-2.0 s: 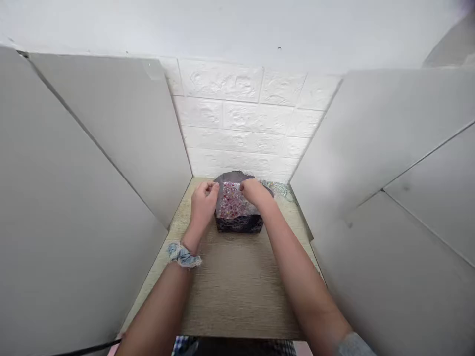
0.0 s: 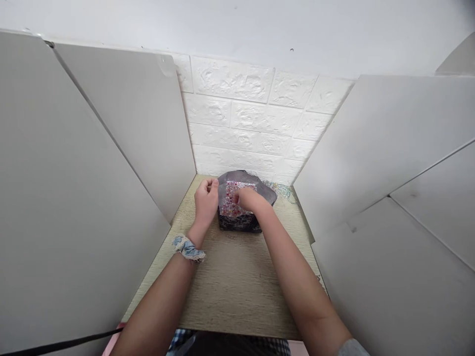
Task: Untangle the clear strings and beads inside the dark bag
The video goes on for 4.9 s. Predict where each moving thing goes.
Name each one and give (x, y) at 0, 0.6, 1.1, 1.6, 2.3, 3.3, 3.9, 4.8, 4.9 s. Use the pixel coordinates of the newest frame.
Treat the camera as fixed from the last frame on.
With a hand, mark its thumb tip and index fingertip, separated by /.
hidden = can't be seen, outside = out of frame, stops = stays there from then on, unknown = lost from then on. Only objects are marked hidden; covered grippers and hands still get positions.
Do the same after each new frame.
clear string with small beads: (216, 181) (217, 181) (228, 186) (246, 196) (248, 198) (248, 198) (246, 199) (248, 203) (248, 203)
left hand: (217, 181)/(219, 186) (218, 181)/(220, 186) (230, 184)/(230, 190) (245, 194)/(243, 201) (250, 198)/(244, 205) (250, 198)/(243, 206) (249, 198)/(241, 206) (250, 201)/(245, 212) (250, 201)/(245, 211)
right hand: (243, 203)/(236, 205) (241, 205)/(235, 205) (238, 198)/(236, 202) (253, 197)/(252, 199) (251, 202)/(252, 201) (250, 203)/(252, 201) (247, 205)/(245, 201) (253, 204)/(251, 199) (252, 204)/(250, 199)

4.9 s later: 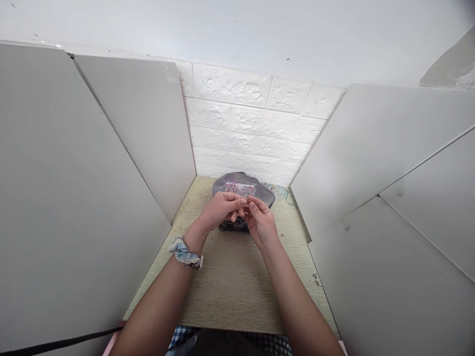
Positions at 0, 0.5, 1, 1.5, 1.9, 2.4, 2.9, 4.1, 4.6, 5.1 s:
clear string with small beads: (247, 203) (244, 201) (242, 203) (244, 204) (250, 205) (256, 201) (263, 196) (226, 185) (231, 190) (236, 190)
left hand: (249, 201)/(244, 211) (246, 200)/(244, 209) (244, 202)/(242, 210) (246, 202)/(242, 210) (245, 205)/(241, 211) (234, 197)/(231, 208) (234, 205)/(246, 206) (229, 185)/(229, 191) (233, 188)/(235, 194) (236, 191)/(239, 196)
right hand: (251, 204)/(249, 199) (246, 204)/(244, 200) (245, 206)/(241, 204) (244, 208)/(241, 210) (262, 201)/(259, 203) (299, 205)/(299, 204) (308, 172)/(304, 179) (244, 201)/(238, 204) (244, 205)/(240, 207) (244, 190)/(240, 192)

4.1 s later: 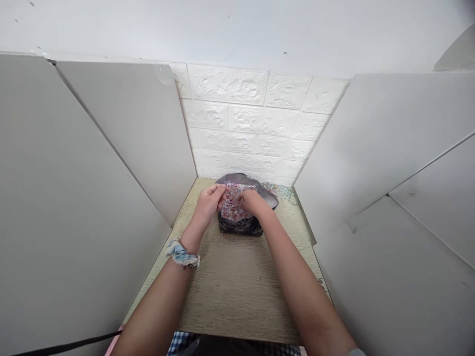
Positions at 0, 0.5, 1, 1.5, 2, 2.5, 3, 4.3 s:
clear string with small beads: (225, 187) (230, 191) (235, 192) (240, 195) (240, 197) (241, 198) (241, 200) (223, 184)
left hand: (228, 187)/(228, 192) (232, 190)/(234, 196) (235, 193)/(239, 198) (242, 196)/(244, 198) (241, 198)/(242, 201) (242, 199)/(242, 205) (242, 201)/(242, 209) (225, 185)/(223, 192)
right hand: (246, 202)/(239, 205) (245, 206)/(242, 209) (243, 191)/(240, 193) (248, 193)/(244, 194) (247, 195)/(244, 198) (246, 198)/(245, 200) (247, 199)/(245, 203) (227, 185)/(226, 189)

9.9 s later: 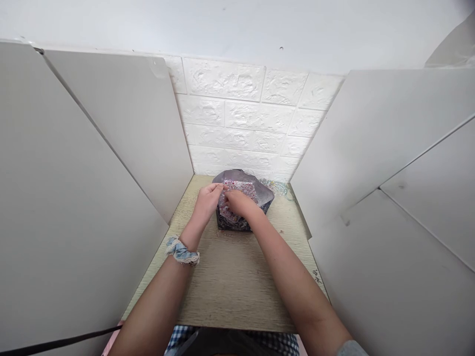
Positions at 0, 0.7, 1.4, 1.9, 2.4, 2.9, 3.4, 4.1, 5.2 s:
right hand: (231, 201)/(227, 203) (235, 183)/(232, 182) (235, 183)/(233, 183) (234, 185)/(232, 184) (234, 185)/(232, 184) (232, 190)/(229, 188) (234, 186)/(228, 186) (238, 186)/(233, 191) (258, 199)/(255, 198)

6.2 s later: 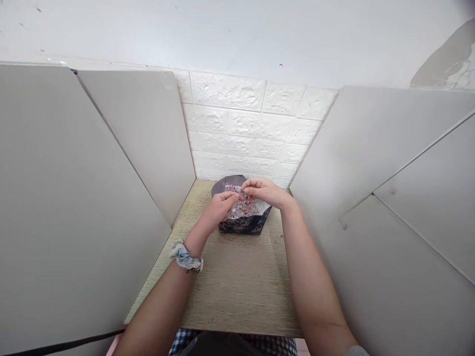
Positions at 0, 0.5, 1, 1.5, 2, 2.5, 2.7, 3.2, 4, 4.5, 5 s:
right hand: (245, 191)/(242, 192) (242, 194)/(239, 194) (241, 196)/(238, 195) (241, 198)/(237, 196) (241, 199)/(237, 197) (243, 200)/(237, 201) (243, 199)/(237, 200) (244, 197)/(237, 197) (242, 198)/(236, 201) (242, 193)/(239, 195) (242, 196)/(238, 195)

